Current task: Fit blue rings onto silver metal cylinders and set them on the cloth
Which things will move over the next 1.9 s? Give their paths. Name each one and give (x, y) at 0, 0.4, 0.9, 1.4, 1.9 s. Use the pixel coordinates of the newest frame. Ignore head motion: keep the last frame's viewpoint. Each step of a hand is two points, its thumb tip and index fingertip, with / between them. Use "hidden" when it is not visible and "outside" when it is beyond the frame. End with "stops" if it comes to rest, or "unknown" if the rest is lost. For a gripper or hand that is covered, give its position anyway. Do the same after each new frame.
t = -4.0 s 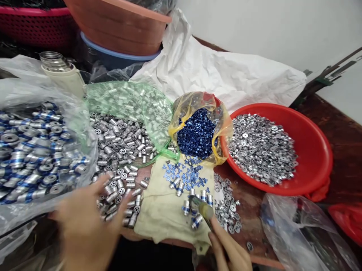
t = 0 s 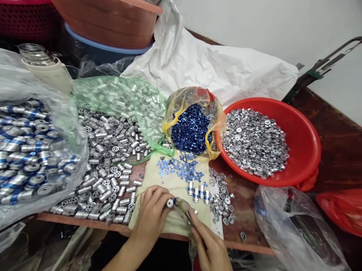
small hammer with yellowish neck: (184, 207) (182, 216) (217, 203) (201, 212) (216, 209)
silver cylinder with blue ring: (193, 215) (193, 215) (195, 220) (174, 208) hidden
left hand: (166, 203)/(172, 199) (165, 203)/(175, 199) (195, 224)/(192, 216) (170, 205)/(176, 207) (126, 186)/(94, 169)
right hand: (197, 231)/(191, 207) (196, 234)/(185, 209) (222, 231)/(222, 209) (210, 236)/(205, 212) (217, 232)/(212, 210)

